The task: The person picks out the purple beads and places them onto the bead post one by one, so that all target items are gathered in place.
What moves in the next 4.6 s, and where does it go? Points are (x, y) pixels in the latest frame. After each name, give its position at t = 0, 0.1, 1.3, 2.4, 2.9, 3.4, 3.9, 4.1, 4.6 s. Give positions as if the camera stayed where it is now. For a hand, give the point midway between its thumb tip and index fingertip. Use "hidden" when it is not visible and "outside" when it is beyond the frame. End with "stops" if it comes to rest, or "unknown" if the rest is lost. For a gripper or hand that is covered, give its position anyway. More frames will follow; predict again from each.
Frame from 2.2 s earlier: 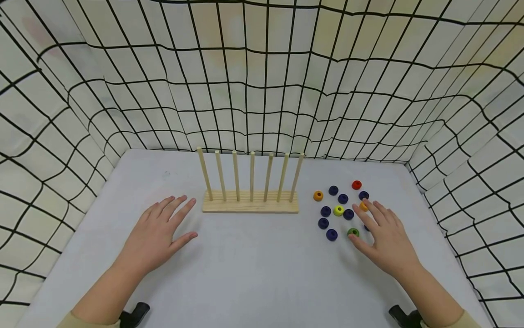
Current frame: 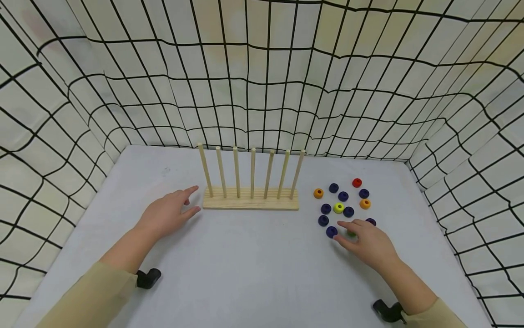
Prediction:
purple bead: (332, 231) (332, 231) (332, 231) (332, 232) (332, 231) (332, 227) (330, 224) stops
left hand: (189, 199) (190, 199) (196, 197) stops

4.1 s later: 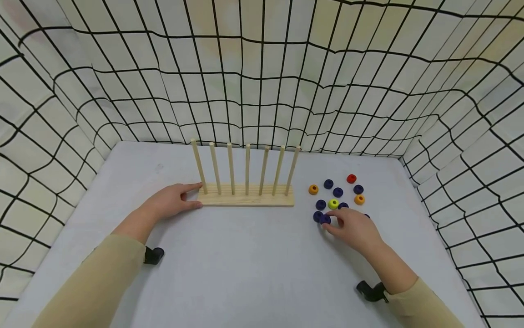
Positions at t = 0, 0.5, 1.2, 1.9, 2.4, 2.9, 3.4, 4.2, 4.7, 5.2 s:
purple bead: (325, 220) (324, 217) (319, 210) (320, 201) (320, 195) (321, 191) (319, 184) (322, 177) (322, 171) (318, 163)
right hand: (314, 222) (313, 219) (308, 213) (309, 203) (311, 197) (311, 192) (309, 186) (311, 179) (310, 172) (308, 164)

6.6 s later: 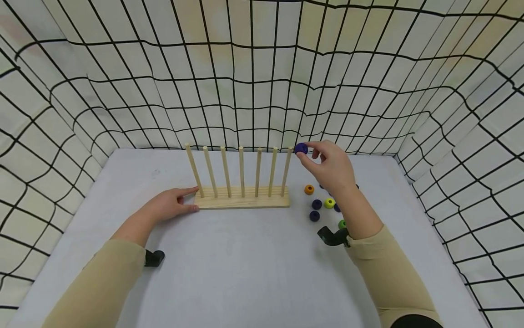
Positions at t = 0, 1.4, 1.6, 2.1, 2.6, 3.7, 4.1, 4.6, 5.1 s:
purple bead: (300, 149) (290, 146) (290, 147) (291, 149) (290, 150) (282, 193) stops
right hand: (290, 151) (278, 147) (279, 148) (279, 150) (279, 151) (282, 151) (286, 152) (289, 156) (295, 162)

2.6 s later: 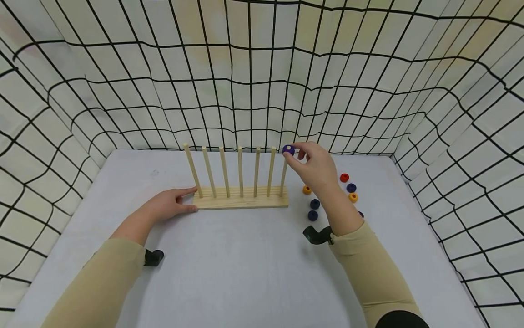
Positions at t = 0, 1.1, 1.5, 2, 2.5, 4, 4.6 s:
purple bead: (288, 150) (281, 193) stops
right hand: (277, 151) (280, 151) (284, 152) (287, 156) (293, 162) (299, 194) (304, 204)

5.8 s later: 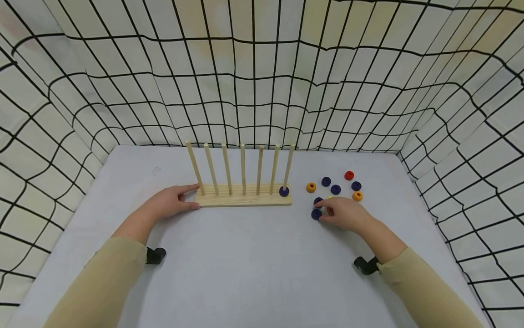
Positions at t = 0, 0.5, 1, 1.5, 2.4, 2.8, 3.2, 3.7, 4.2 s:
purple bead: (316, 214) (316, 214) (315, 212) (316, 208) (313, 201) (312, 198) (308, 194) (307, 187) (304, 180)
right hand: (306, 214) (306, 215) (306, 213) (306, 209) (303, 204) (302, 200) (300, 197) (297, 189) (294, 181)

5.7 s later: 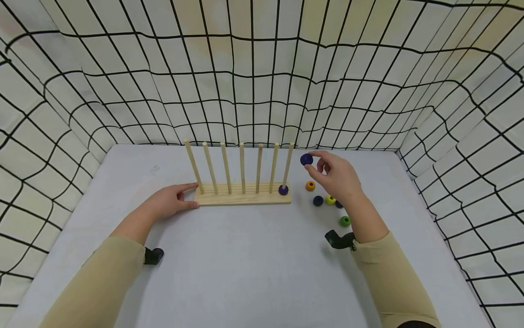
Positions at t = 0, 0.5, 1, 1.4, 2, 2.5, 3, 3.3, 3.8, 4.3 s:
purple bead: (306, 159) (306, 153) (305, 147) (302, 143) (295, 143) (291, 144) (291, 147) (292, 146) (293, 146) (284, 187)
right hand: (297, 161) (297, 155) (296, 148) (292, 145) (286, 144) (282, 145) (281, 147) (282, 148) (282, 147) (286, 145)

